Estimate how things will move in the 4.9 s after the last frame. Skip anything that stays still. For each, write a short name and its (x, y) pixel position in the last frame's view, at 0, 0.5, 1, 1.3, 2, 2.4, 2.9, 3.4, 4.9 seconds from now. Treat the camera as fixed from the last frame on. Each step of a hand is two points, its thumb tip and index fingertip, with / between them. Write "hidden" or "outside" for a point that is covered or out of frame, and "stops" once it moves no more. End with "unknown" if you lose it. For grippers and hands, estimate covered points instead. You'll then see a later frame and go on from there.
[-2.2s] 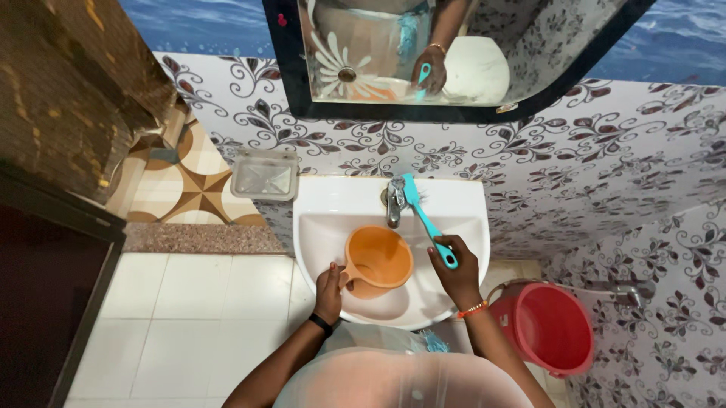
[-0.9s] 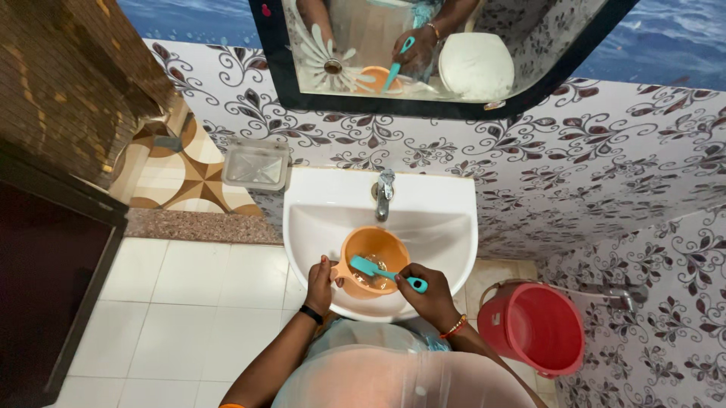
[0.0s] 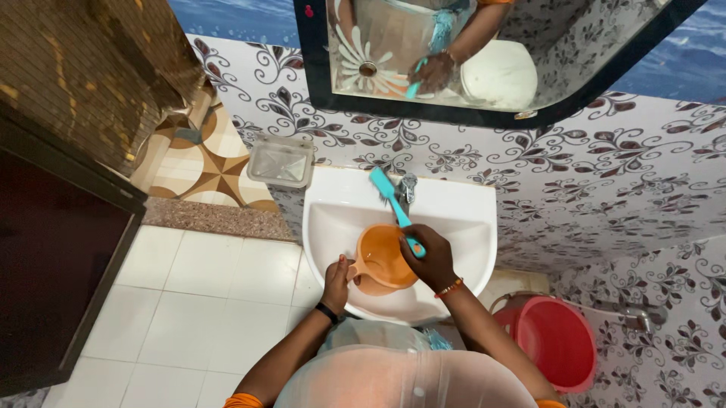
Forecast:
turquoise scrub brush: (397, 210) (391, 213) (393, 233) (392, 215) (393, 216) (427, 230) (454, 226) (437, 220) (441, 232)
right hand: (401, 242)/(405, 234) (390, 245)/(394, 237) (393, 266)/(395, 259) (389, 246)/(393, 238) (394, 248)/(399, 239) (432, 271)/(436, 261) (463, 251)/(468, 246) (442, 244)/(447, 241) (441, 258)/(447, 254)

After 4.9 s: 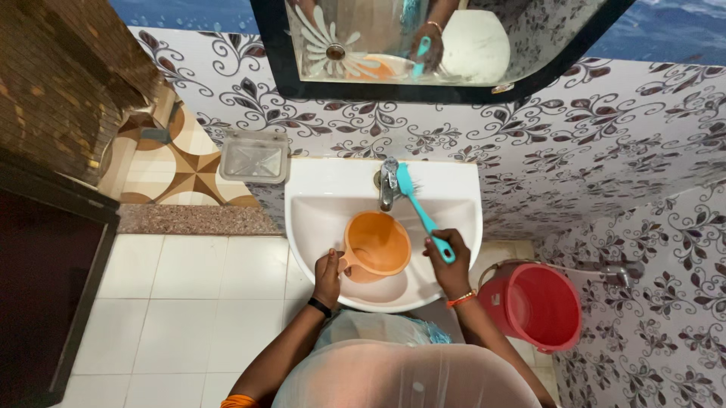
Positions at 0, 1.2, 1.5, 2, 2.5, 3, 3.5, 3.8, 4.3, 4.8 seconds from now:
turquoise scrub brush: (424, 215) (451, 226) (458, 226) (428, 237) (433, 230) (459, 235) (400, 265) (459, 231) (444, 222) (428, 207)
right hand: (427, 241)/(432, 237) (454, 252)/(460, 247) (464, 252)/(468, 246) (434, 266)/(440, 260) (435, 260)/(441, 255) (480, 252)/(481, 246) (408, 280)/(412, 274) (468, 254)/(471, 245) (453, 245)/(457, 239) (435, 228)/(440, 222)

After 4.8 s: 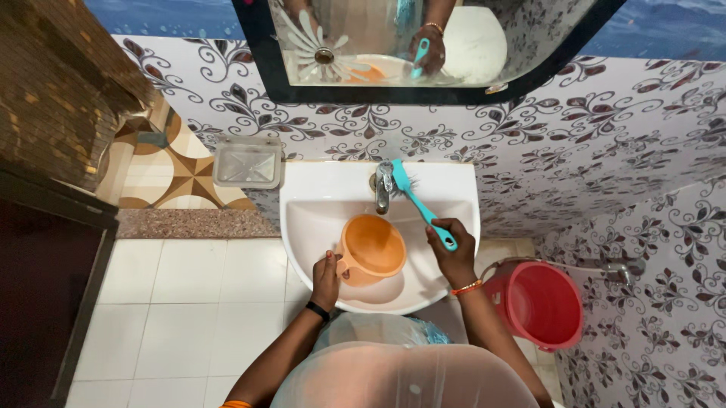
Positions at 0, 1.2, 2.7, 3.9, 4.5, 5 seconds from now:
turquoise scrub brush: (423, 209) (419, 223) (417, 213) (414, 236) (443, 219) (385, 230)
right hand: (429, 230)/(435, 224) (421, 244)/(430, 240) (421, 230)/(429, 228) (411, 264)/(421, 259) (449, 239)/(456, 233) (397, 260)/(398, 247)

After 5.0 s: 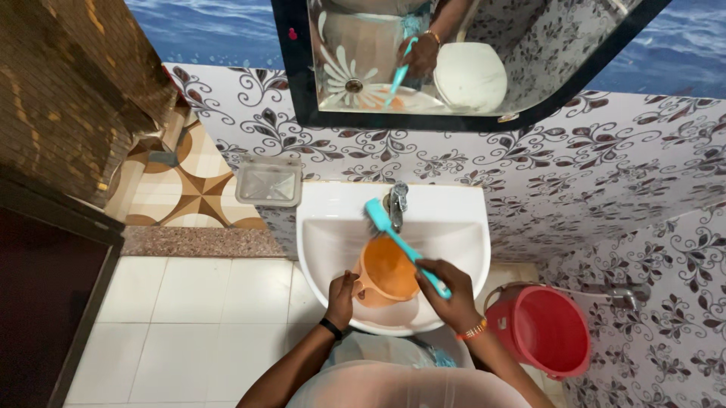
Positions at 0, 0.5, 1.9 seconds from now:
turquoise scrub brush: (406, 248) (397, 244) (394, 297)
right hand: (419, 278)/(419, 265) (402, 271)/(406, 258) (393, 311)/(398, 301)

